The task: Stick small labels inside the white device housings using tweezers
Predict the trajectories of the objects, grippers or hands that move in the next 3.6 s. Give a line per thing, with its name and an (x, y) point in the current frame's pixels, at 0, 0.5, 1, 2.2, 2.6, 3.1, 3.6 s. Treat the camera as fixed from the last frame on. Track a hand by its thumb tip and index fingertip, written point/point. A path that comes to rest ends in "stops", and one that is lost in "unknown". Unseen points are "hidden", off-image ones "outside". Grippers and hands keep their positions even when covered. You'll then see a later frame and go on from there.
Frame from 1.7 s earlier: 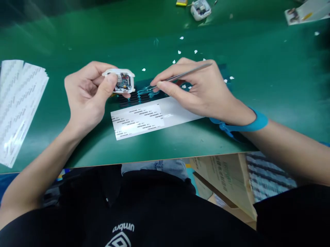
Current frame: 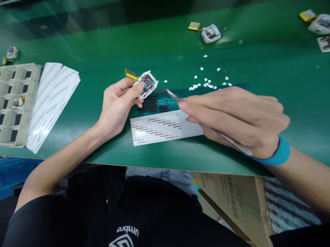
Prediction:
white device housing with attached yellow battery: (146, 84) (149, 93) (152, 98) (154, 94) (154, 94) (154, 95) (156, 97)
metal tweezers: (210, 116) (188, 131) (188, 135) (193, 128) (194, 127) (196, 125) (200, 123)
small black adhesive strip: (166, 83) (151, 104) (153, 109) hidden hidden hidden hidden
left hand: (149, 81)/(141, 89) (158, 94)/(136, 100) (158, 99)/(138, 106) (164, 94)/(148, 97) (164, 92)/(148, 95) (168, 95)/(148, 96) (170, 99)/(148, 98)

